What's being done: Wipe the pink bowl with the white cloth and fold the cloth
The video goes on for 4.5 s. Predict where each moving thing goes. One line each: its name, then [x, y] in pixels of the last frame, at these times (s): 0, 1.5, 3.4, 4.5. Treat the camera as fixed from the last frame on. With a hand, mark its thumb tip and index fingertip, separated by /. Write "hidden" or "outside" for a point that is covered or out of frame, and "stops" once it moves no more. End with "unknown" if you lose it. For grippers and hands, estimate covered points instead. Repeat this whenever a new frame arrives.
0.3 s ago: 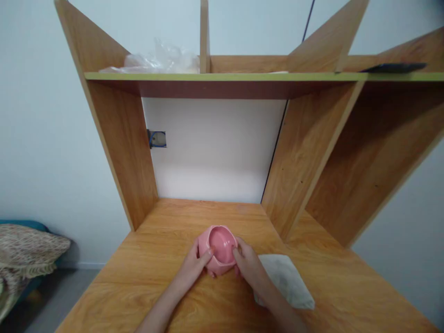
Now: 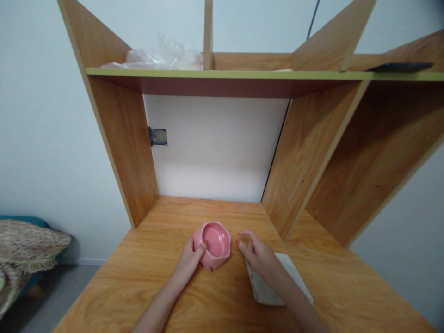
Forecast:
pink faceted bowl: [213, 245] [210, 252] [222, 237] [218, 248]
white cloth: [281, 279] [237, 244] hidden [238, 256]
left hand: [210, 239]/[205, 236] [211, 241]/[211, 238] [227, 259]/[216, 246] [219, 258]/[215, 240]
right hand: [240, 243]/[238, 238] [229, 239]/[224, 241] unknown

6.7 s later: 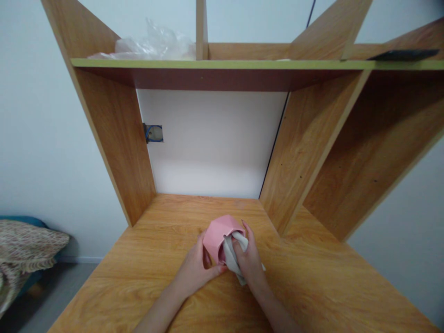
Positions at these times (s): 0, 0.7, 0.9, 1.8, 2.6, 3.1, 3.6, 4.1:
pink faceted bowl: [221, 237] [215, 241] [215, 244] [221, 238] [224, 237] [227, 234] stops
left hand: [226, 267]/[212, 231] [219, 259]/[211, 239] [218, 263]/[213, 240] [226, 267]/[214, 233] [209, 241]/[203, 240] [202, 243]/[190, 245] [202, 240]/[191, 244] [201, 239]/[197, 235]

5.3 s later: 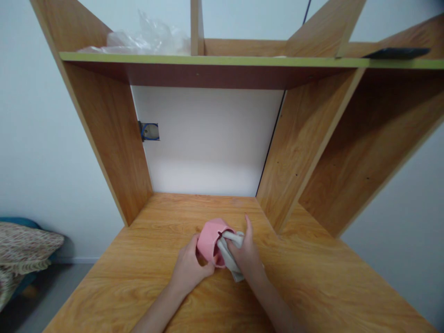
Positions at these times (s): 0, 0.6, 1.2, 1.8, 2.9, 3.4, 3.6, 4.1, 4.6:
left hand: [215, 257]/[208, 241] [212, 249]/[203, 226] [217, 254]/[208, 244] [217, 259]/[210, 244] [219, 258]/[209, 242] [215, 259]/[209, 239] [214, 261]/[208, 237] [219, 260]/[205, 225] [218, 259]/[206, 232]

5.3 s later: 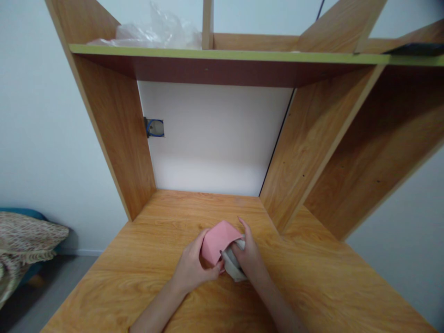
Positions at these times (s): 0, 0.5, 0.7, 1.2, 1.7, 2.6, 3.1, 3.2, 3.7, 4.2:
pink faceted bowl: [219, 241] [226, 230] [223, 233] [219, 234] [218, 241] [222, 233] [217, 241] [218, 241] [224, 231] [219, 234]
left hand: [220, 264]/[213, 231] [225, 257]/[209, 223] [225, 258]/[214, 228] [223, 257]/[212, 232] [218, 261]/[210, 234] [221, 257]/[211, 235] [216, 257]/[209, 232] [216, 258]/[209, 232] [221, 254]/[209, 226] [221, 255]/[210, 239]

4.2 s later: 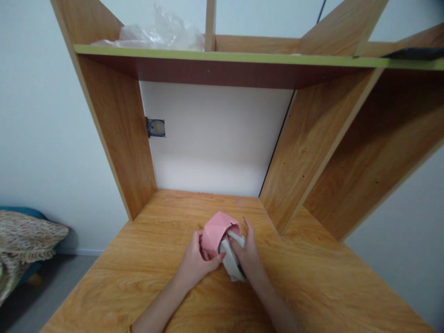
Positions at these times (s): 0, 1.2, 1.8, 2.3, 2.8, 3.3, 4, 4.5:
left hand: [222, 254]/[210, 239] [225, 256]/[214, 231] [223, 254]/[213, 237] [218, 251]/[211, 231] [226, 256]/[216, 232] [217, 248]/[210, 231] [220, 248]/[210, 225] [225, 255]/[214, 233]
right hand: [232, 237]/[244, 219] [233, 236]/[237, 222] [233, 238]/[243, 218] [230, 241]/[235, 222] [230, 236]/[234, 222] [231, 237]/[244, 217] [234, 237]/[240, 219] [232, 236]/[236, 222]

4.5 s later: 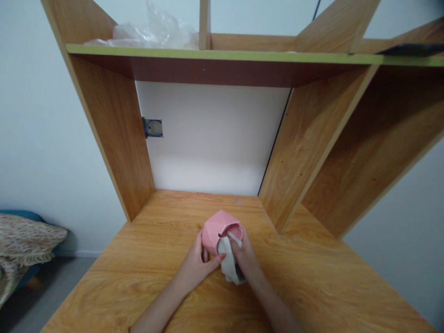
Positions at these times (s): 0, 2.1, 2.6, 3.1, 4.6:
pink faceted bowl: [221, 231] [216, 239] [218, 236] [221, 231] [221, 231]
left hand: [224, 255]/[213, 233] [216, 253]/[209, 232] [215, 248]/[206, 224] [221, 252]/[211, 234] [219, 251]/[210, 229]

